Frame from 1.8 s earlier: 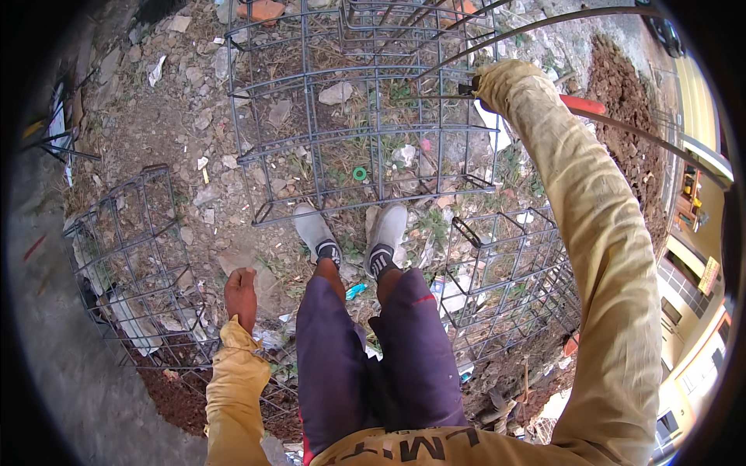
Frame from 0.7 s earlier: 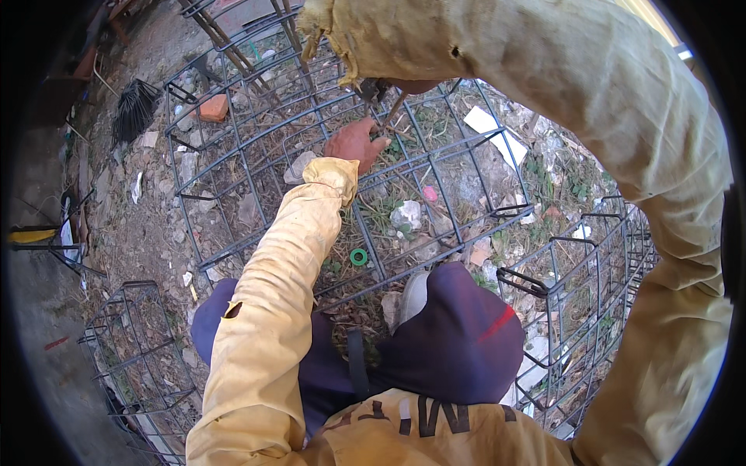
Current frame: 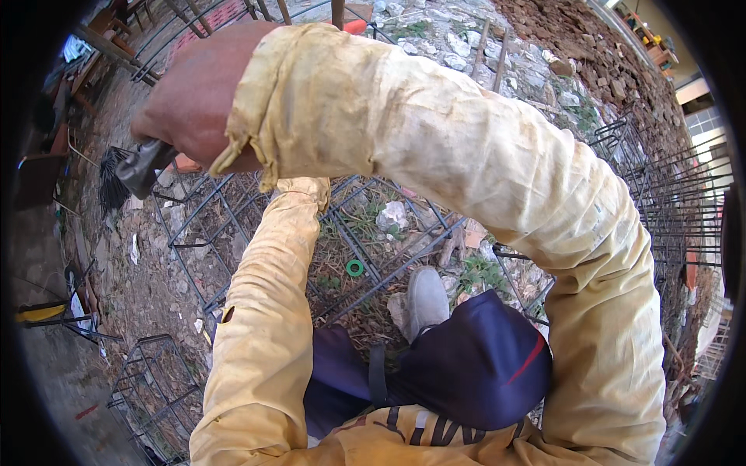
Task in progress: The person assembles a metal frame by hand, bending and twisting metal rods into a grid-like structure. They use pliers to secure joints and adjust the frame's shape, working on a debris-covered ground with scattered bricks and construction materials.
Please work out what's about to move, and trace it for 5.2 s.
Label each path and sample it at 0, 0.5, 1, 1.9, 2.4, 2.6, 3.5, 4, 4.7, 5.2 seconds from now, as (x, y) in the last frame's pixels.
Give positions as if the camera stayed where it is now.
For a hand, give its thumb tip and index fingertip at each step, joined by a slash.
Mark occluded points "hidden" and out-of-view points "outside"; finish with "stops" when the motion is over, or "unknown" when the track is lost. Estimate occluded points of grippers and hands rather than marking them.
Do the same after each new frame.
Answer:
red-handled pliers: (146, 165) (429, 191) (459, 255) (480, 308) stops
long rusty bent rebar rod: (338, 14) (374, 47) (309, 45) (442, 63) (467, 70) (486, 111) (429, 116) (410, 123) (283, 93) (275, 93)
gray rebar grid frame: (332, 204) (332, 204) (332, 204) (332, 204) (332, 204) (332, 204) (332, 204) (309, 183) (292, 184) (279, 170)
left hand: (347, 145)/(334, 136) (351, 139)/(342, 133) (336, 131)/(327, 126) (345, 117)/(334, 112) (356, 102)/(349, 97) (355, 117)/(351, 110) (326, 246)/(310, 243) (385, 295)/(368, 312) (370, 293)/(350, 312) (366, 287)/(345, 305)
right hand: (184, 108)/(195, 101) (415, 210)/(407, 205) (468, 314)/(479, 292) (458, 187)/(457, 188) (475, 204)/(494, 192) (522, 110)/(522, 83) (525, 118)/(510, 107) (532, 128)/(519, 115) outside/(289, 2) (234, 12)/(246, 26)

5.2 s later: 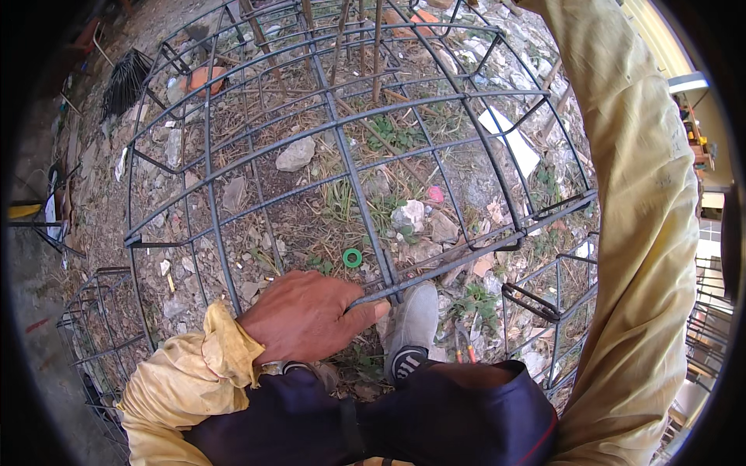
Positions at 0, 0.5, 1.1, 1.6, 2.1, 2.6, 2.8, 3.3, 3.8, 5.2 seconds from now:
long rusty bent rebar rod: (342, 35) (354, 45) (368, 60) (404, 75) (412, 85) (418, 76) (418, 76) (422, 74) (425, 83) (411, 20)
gray rebar grid frame: (340, 134) (346, 132) (345, 147) (352, 163) (349, 168) (348, 155) stops
left hand: (381, 309)/(344, 316) (386, 310)/(344, 319) (382, 312)/(348, 323) (377, 308)/(355, 315) (381, 311)/(349, 301) (327, 289)/(317, 286) (329, 284)/(313, 290) (352, 288)/(332, 300) (334, 300)/(318, 304) (416, 89)/(421, 86)
right hand: outside outside outside (392, 0)/outside (413, 14)/(414, 5) (428, 20)/(426, 15) (427, 23)/(427, 15) (435, 21)/(434, 23) (434, 20)/(429, 19) (489, 40)/(442, 43)

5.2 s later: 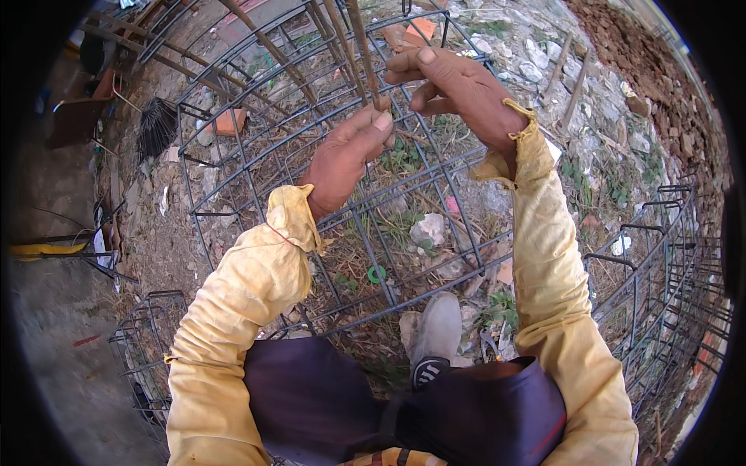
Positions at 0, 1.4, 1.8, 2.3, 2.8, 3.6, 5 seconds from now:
long rusty bent rebar rod: (364, 49) (355, 35) (363, 44) (370, 51) (373, 56) (370, 67) (340, 61)
thin tie wire: (417, 35) (435, 136) (434, 95) (384, 73) (391, 35) (443, 54) (393, 123)
left hand: (381, 118)/(396, 109) (397, 121)/(401, 113) (403, 126)/(414, 146) (370, 126)/(371, 119) (385, 155)/(381, 139) (396, 146)/(387, 141) (390, 145)/(388, 131)
right hand: (427, 51)/(396, 64) (466, 141)/(450, 120) (465, 85)/(444, 79) (387, 54)/(381, 65) (391, 46)/(375, 54) (447, 70)/(447, 69) (406, 145)/(405, 140)

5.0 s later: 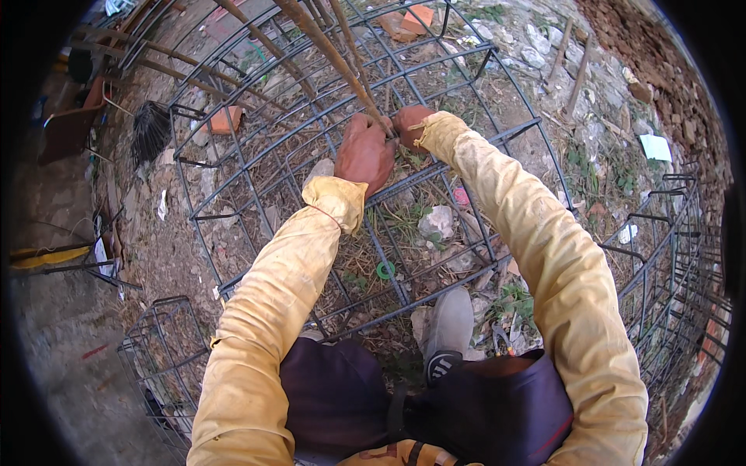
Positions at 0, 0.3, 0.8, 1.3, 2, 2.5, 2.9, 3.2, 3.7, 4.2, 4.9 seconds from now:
long rusty bent rebar rod: (332, 56) (330, 57) (321, 60) (320, 61) (308, 62) (349, 54) (354, 50) (329, 52) (335, 53) (327, 57) (323, 55)
thin tie wire: (390, 116) (392, 133) (387, 124) (389, 115) (383, 126) hidden hidden hidden hidden hidden hidden
right hand: (405, 139)/(404, 133) (404, 140)/(402, 144) (409, 139)/(414, 134) (400, 130)/(401, 128) (407, 141)/(407, 136) (402, 154)/(399, 154) (402, 158)/(400, 159) (391, 153)/(387, 152) (386, 154)/(385, 148) (403, 151)/(399, 143) (412, 148)/(405, 137)

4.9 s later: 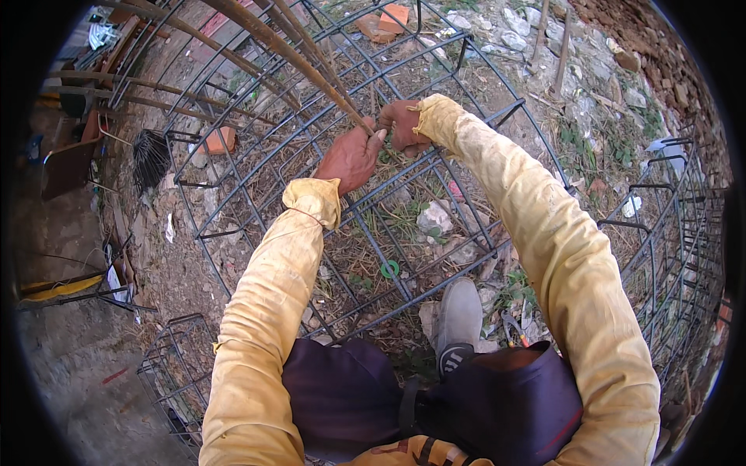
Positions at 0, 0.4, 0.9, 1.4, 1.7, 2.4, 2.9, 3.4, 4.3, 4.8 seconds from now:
long rusty bent rebar rod: (303, 65) (308, 62) (315, 65) (308, 63) (310, 66) (306, 66) (318, 59) (335, 53) (326, 54) (326, 59)
left hand: (386, 132)/(376, 138) (387, 133)/(376, 137) (387, 133)/(378, 135) (385, 133)/(376, 138) (384, 137)/(373, 142) (392, 142)/(378, 136) (389, 140)/(376, 134) (383, 144)/(370, 130) (370, 141)/(365, 130) (370, 139)/(364, 139)
right hand: (402, 144)/(395, 135) (419, 127)/(404, 128) (401, 127)/(393, 128) (393, 141)/(394, 127) (404, 128)/(409, 117) (386, 110)/(392, 97) (396, 129)/(396, 122) (383, 129)/(381, 123) (382, 130)/(377, 128) (377, 168)/(390, 135)

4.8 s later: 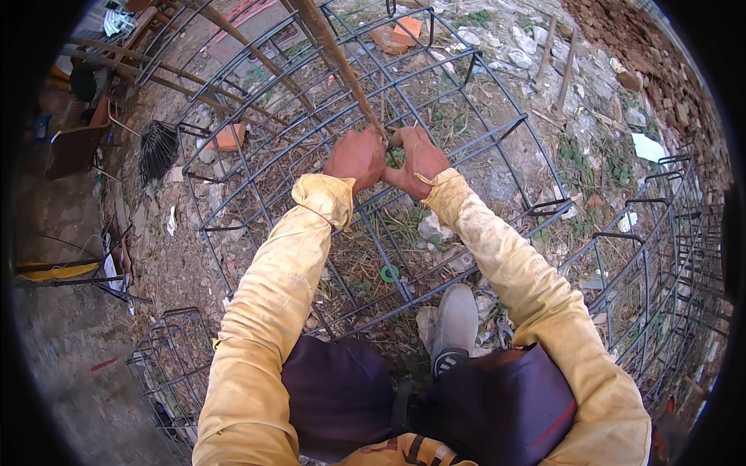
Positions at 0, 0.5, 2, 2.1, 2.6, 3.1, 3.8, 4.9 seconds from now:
long rusty bent rebar rod: (343, 65) (335, 65) (368, 68) (373, 67) (380, 66) (384, 66) (379, 85) (391, 87)
thin tie wire: hidden hidden (404, 145) (402, 150) (396, 125) hidden hidden hidden
left hand: (380, 144)/(373, 144) (383, 142)/(379, 143) (390, 146)/(389, 142) (390, 146)/(389, 141) (388, 147)/(385, 139) (388, 146)/(385, 135) (388, 144)/(385, 136) (389, 145)/(379, 135)
right hand: (384, 172)/(398, 141) (377, 172)/(394, 148) (414, 161)/(420, 159) (411, 166)/(413, 160) (405, 122)/(410, 122) (409, 133)/(398, 121) (401, 140)/(404, 136) (441, 150)/(444, 164)

